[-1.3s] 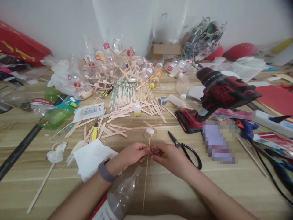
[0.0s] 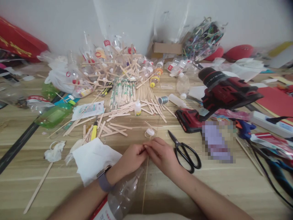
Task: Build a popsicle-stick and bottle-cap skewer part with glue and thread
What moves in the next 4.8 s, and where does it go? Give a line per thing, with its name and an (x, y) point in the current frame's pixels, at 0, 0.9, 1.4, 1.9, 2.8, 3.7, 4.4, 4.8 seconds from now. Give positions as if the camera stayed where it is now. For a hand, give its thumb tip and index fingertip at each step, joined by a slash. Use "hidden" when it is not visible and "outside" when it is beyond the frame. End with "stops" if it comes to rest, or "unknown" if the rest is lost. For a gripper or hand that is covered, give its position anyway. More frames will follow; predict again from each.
left hand: (150, 151)/(150, 159) (152, 146)/(152, 158) (152, 149)/(151, 159) (151, 145)/(145, 155) (147, 148)/(143, 152) (151, 146)/(146, 154) (151, 146)/(146, 153) (149, 148)/(146, 153)
right hand: (147, 146)/(142, 147) (148, 143)/(142, 139) (146, 143)/(147, 149) (151, 150)/(148, 153) (153, 153)/(150, 156) (151, 148)/(148, 154) (152, 144)/(149, 144) (150, 149)/(149, 152)

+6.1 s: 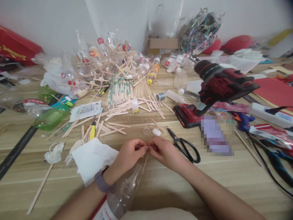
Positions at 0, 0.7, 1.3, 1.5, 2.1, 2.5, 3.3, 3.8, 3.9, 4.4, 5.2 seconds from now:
left hand: (148, 148)/(147, 152) (150, 146)/(145, 150) (150, 145)/(145, 150) (150, 146)/(144, 151) (148, 146)/(145, 148) (150, 145)/(146, 148) (150, 144)/(148, 148) (149, 143)/(146, 147) (150, 143)/(147, 147) (150, 144)/(149, 146) (151, 146)/(152, 148)
right hand: (151, 148)/(150, 150) (150, 147)/(147, 148) (149, 151)/(147, 150) (150, 150)/(149, 150) (155, 145)/(157, 148) (152, 143)/(155, 149) (151, 141)/(153, 146) (152, 139)/(153, 142) stops

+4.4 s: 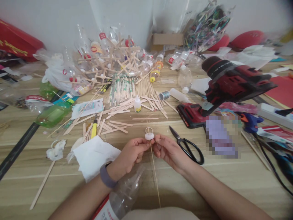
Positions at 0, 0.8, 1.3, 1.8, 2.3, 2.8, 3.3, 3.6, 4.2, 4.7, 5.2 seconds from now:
thin dark thread: hidden hidden hidden hidden hidden hidden hidden (160, 119) (160, 119) (160, 120) (159, 128)
left hand: (152, 144)/(152, 146) (153, 146)/(154, 148) (154, 143)/(154, 148) (154, 146)/(154, 148) (154, 147)/(155, 150) (155, 147)/(154, 149) (153, 148)/(154, 149) (154, 148)/(153, 149) (153, 148)/(154, 151) (154, 148)/(153, 151) (155, 150)/(153, 153)
right hand: (155, 138)/(154, 143) (156, 139)/(154, 144) (156, 137)/(155, 142) (156, 139)/(155, 144) (155, 140)/(156, 146) (156, 140)/(156, 145) (155, 141)/(155, 147) (155, 141)/(154, 146) (155, 142)/(155, 147) (155, 142)/(155, 146) (156, 143)/(157, 148)

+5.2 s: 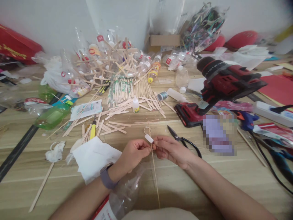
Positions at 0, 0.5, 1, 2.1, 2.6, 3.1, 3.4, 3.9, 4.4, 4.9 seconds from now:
thin dark thread: (156, 127) (155, 135) (154, 144) hidden hidden hidden hidden hidden hidden hidden
left hand: (154, 149)/(152, 152) (155, 147)/(152, 149) (153, 145)/(146, 149) (153, 141)/(148, 149) (156, 143)/(151, 150) (152, 147)/(150, 152) (150, 147)/(148, 152) (151, 148)/(147, 152) (153, 145)/(151, 151) (152, 148)/(153, 150)
right hand: (154, 142)/(155, 147) (154, 142)/(154, 145) (157, 136)/(155, 136) (151, 143)/(151, 144) (151, 143)/(151, 146) (154, 149)/(153, 149) (155, 151)/(153, 152) (156, 154)/(150, 152) (155, 151)/(149, 153) (152, 151)/(150, 152)

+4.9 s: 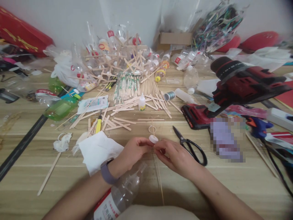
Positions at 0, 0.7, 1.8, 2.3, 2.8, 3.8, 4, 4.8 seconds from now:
left hand: (157, 147)/(158, 149) (154, 145)/(154, 143) (154, 146)/(149, 143) (155, 147)/(148, 144) (154, 142)/(145, 144) (154, 146)/(155, 144) unknown
right hand: (157, 149)/(155, 151) (158, 146)/(158, 143) (158, 146)/(156, 148) (156, 148)/(154, 149) (165, 143)/(167, 146) (160, 142)/(161, 146) stops

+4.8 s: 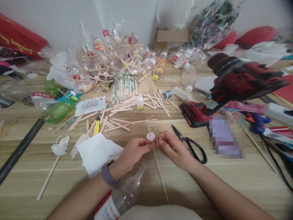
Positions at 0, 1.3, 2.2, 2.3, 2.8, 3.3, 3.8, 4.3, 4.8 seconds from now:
wooden skewer with white bottle cap and crosspiece: (156, 156) (150, 151) (148, 152) (148, 152) (147, 152) (149, 153) (148, 153) (153, 153) (160, 153)
left hand: (155, 145)/(156, 149) (152, 137)/(148, 142) (148, 133)/(142, 139) (148, 132)/(142, 139) (147, 130)/(140, 138) (152, 135)/(148, 139) (151, 135)/(144, 142) (150, 137)/(146, 140) (150, 139)/(148, 143)
right hand: (158, 140)/(160, 145) (157, 140)/(159, 143) (151, 161)/(157, 166) (152, 161)/(158, 165) (150, 156)/(162, 164) (148, 136)/(140, 135) (148, 126)/(141, 122) (150, 137)/(145, 139) (152, 137)/(149, 143)

